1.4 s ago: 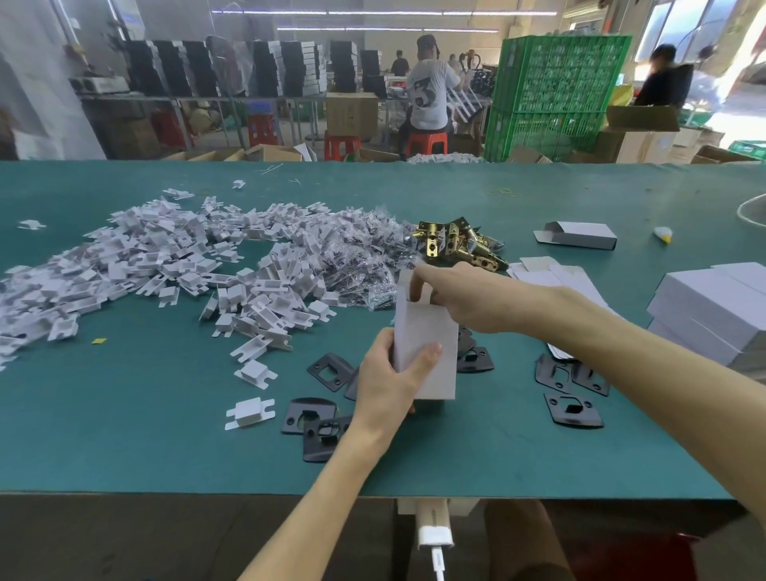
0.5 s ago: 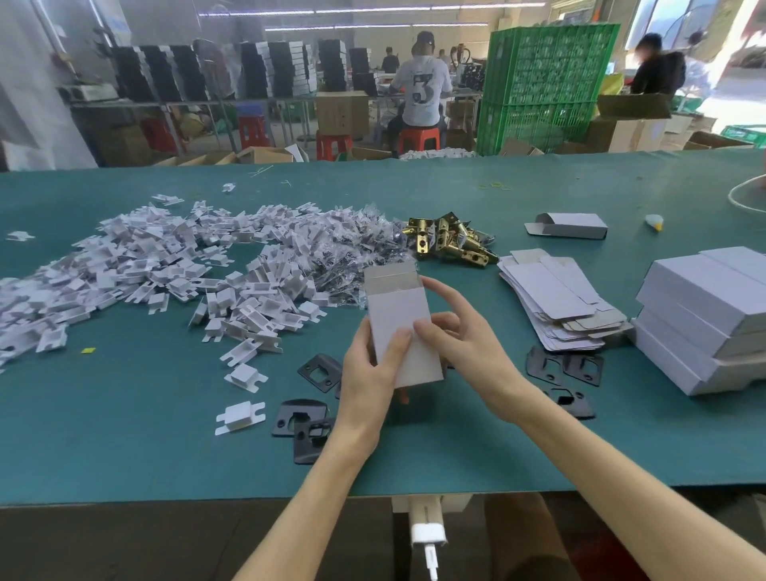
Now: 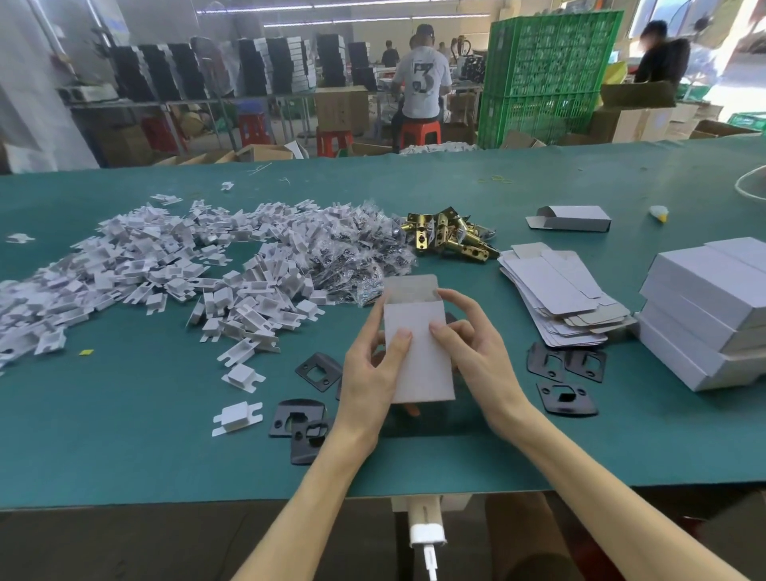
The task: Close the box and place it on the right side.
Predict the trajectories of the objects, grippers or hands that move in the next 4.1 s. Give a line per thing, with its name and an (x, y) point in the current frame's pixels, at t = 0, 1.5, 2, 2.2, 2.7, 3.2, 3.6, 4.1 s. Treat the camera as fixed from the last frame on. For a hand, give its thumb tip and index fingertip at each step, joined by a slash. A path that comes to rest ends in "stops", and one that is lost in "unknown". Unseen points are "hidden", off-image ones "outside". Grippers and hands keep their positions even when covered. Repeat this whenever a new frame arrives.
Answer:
small white cardboard box: (418, 347) (428, 380) (427, 380) (426, 381) (416, 371) (376, 351) (407, 333) (420, 334)
left hand: (405, 327)/(386, 293) (399, 335)/(413, 339) (401, 335)/(380, 288) (401, 322)/(415, 325) (388, 329)/(393, 314) (332, 327)/(333, 317) (358, 329)/(363, 310) (368, 325)/(365, 309)
right hand: (431, 322)/(435, 292) (427, 338)/(428, 335) (425, 338)/(430, 332) (423, 339)/(430, 343) (423, 356)/(415, 330) (392, 416)/(407, 326) (430, 365)/(442, 305) (445, 335)/(450, 304)

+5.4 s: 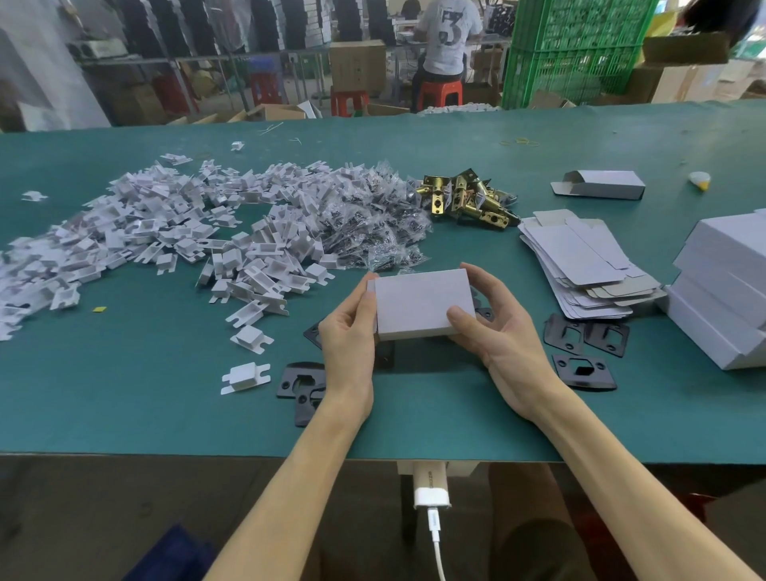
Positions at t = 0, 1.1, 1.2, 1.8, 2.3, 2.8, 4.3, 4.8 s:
small white cardboard box: (423, 304) (421, 307) (422, 307) (438, 306) (466, 334) (632, 311) (701, 336) (701, 342)
left hand: (372, 291)/(373, 276) (397, 301)/(370, 270) (400, 310)/(370, 272) (432, 313)/(405, 280) (461, 326)/(437, 285) (437, 315)/(445, 299) (434, 318)/(447, 313) (434, 317)/(447, 317)
right hand: (451, 310)/(459, 270) (439, 320)/(454, 278) (441, 318)/(453, 278) (460, 305)/(475, 278) (442, 357)/(458, 297) (596, 325)/(620, 289) (662, 339)/(696, 315) (579, 304)/(596, 283)

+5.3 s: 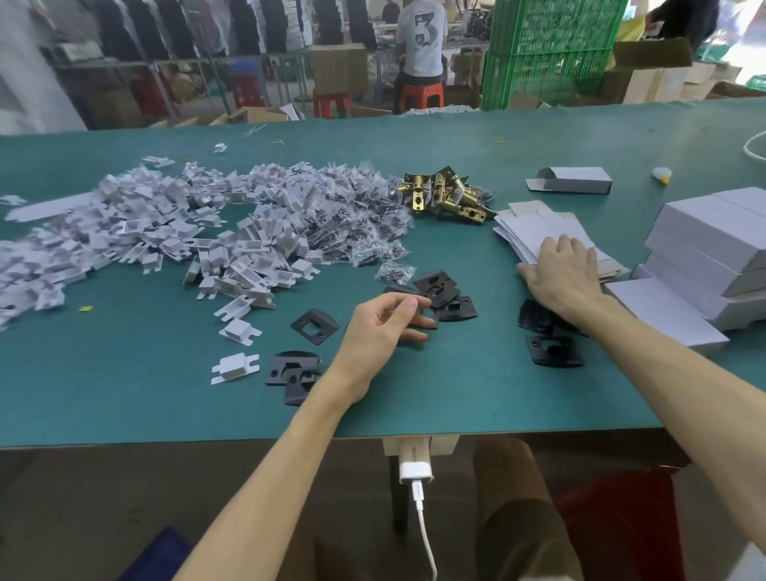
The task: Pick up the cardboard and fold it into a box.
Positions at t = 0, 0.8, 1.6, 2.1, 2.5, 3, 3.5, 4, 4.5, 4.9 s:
white folding carton blank: (545, 234) (453, 246) (373, 282) (378, 280) (381, 280) (380, 280) (379, 283) (376, 289) (387, 297) (389, 299)
left hand: (409, 301)/(425, 305) (388, 287)/(401, 286) (362, 263)/(382, 260) (386, 281)/(394, 254) (390, 282)/(388, 254) (379, 271)/(386, 264) (382, 275)/(388, 273) (361, 274)/(370, 272) (374, 289)/(378, 279) (367, 276)/(383, 279)
right hand: (525, 262)/(554, 247) (479, 250)/(473, 257) (423, 312)/(407, 292) (423, 321)/(408, 288) (425, 320)/(411, 287) (426, 313)/(414, 290) (424, 308)/(414, 297) (427, 296)/(412, 299) (423, 292)/(406, 319) (425, 296)/(407, 322)

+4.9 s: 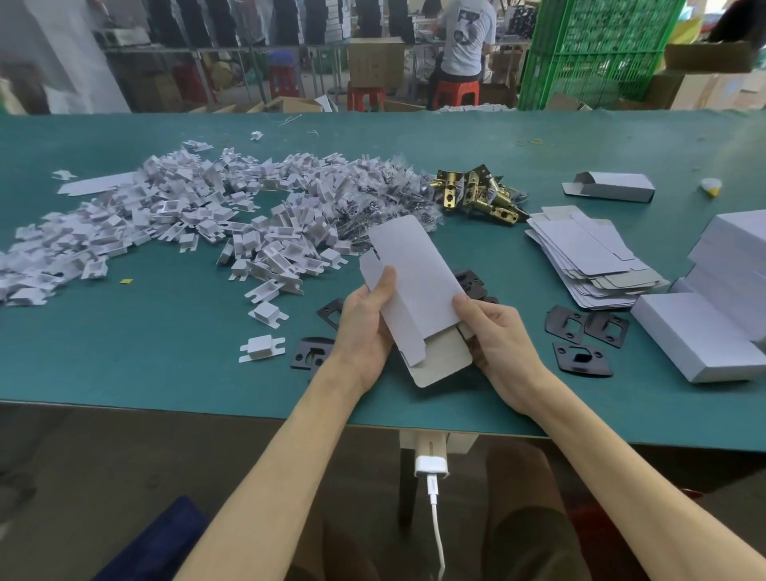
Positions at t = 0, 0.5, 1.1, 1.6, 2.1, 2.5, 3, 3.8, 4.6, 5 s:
white folding carton blank: (418, 294) (430, 310) (436, 320) (444, 317) (442, 327) (441, 330) (444, 337) (446, 340) stops
left hand: (396, 269)/(412, 273) (416, 283)/(429, 283) (423, 293)/(431, 292) (428, 289)/(425, 265) (420, 292)/(430, 279) (424, 291)/(425, 278) (425, 292)/(430, 268) (430, 296)/(429, 273) (435, 291)/(431, 279) (434, 290)/(436, 295)
right hand: (454, 293)/(434, 318) (455, 297)/(433, 313) (459, 296)/(437, 308) (462, 280)/(452, 253) (459, 286)/(449, 278) (456, 289)/(446, 287) (452, 295)/(442, 296) (452, 294)/(450, 289) (450, 295)/(451, 290) (456, 293)/(461, 290)

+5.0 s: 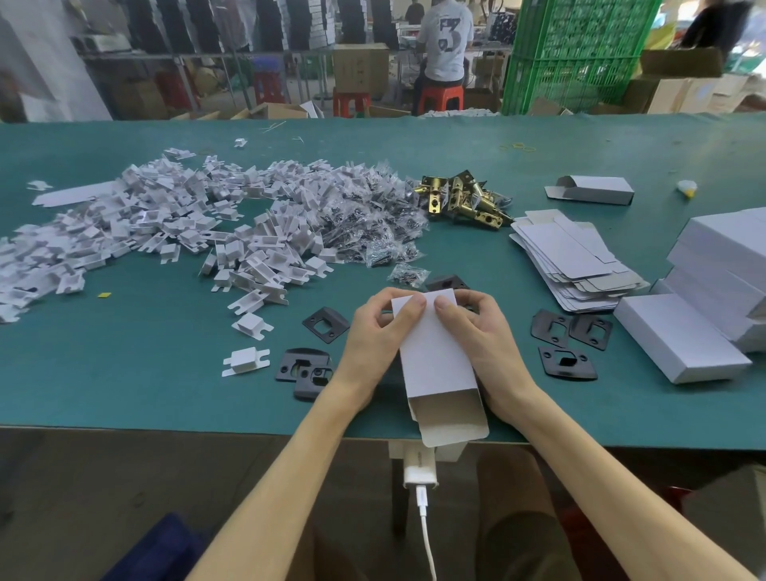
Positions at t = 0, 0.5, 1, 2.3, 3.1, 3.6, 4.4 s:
white folding carton blank: (436, 352) (375, 299) (418, 275) (433, 301) stops
left hand: (419, 297)/(421, 303) (329, 266)/(334, 269) (388, 288)/(376, 260) (375, 278)/(380, 267) (368, 282)/(394, 276) (369, 284)/(379, 268) (393, 297)/(391, 273)
right hand: (440, 300)/(446, 296) (417, 310)/(410, 302) (486, 282)/(491, 285) (468, 287)/(454, 295) (469, 289)/(450, 297) (469, 290)/(453, 294) (463, 293)/(448, 301)

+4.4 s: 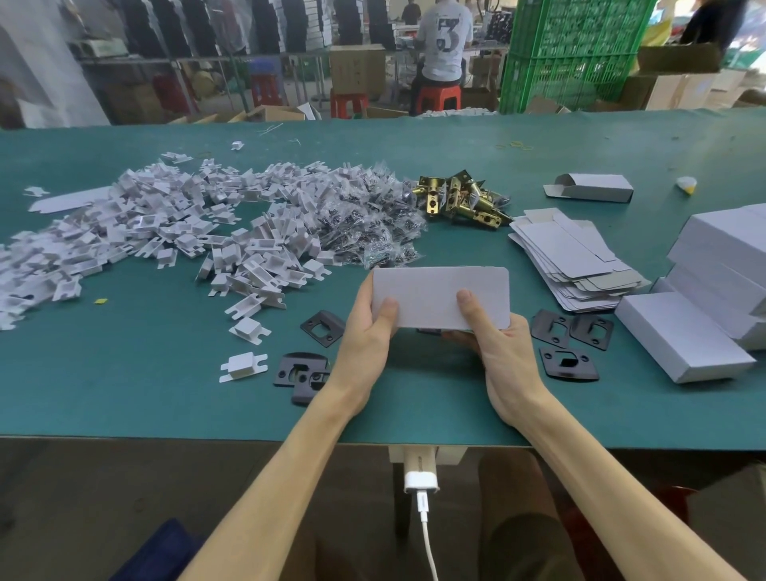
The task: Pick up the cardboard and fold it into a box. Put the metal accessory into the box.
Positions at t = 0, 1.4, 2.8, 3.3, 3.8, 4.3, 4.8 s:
white folding carton blank: (433, 298) (406, 279) (402, 285) (408, 256) (405, 256) (412, 258) (412, 259)
left hand: (391, 299)/(389, 275) (356, 284)/(347, 261) (426, 302)/(414, 287) (426, 262)/(416, 260) (424, 259)/(415, 256) (431, 261)/(421, 259) (432, 264)/(423, 261)
right hand: (462, 295)/(447, 302) (435, 309)/(459, 263) (430, 314)/(432, 272) (446, 307)/(452, 279) (448, 217)/(449, 201) (445, 207)/(445, 200) (443, 193)/(447, 187)

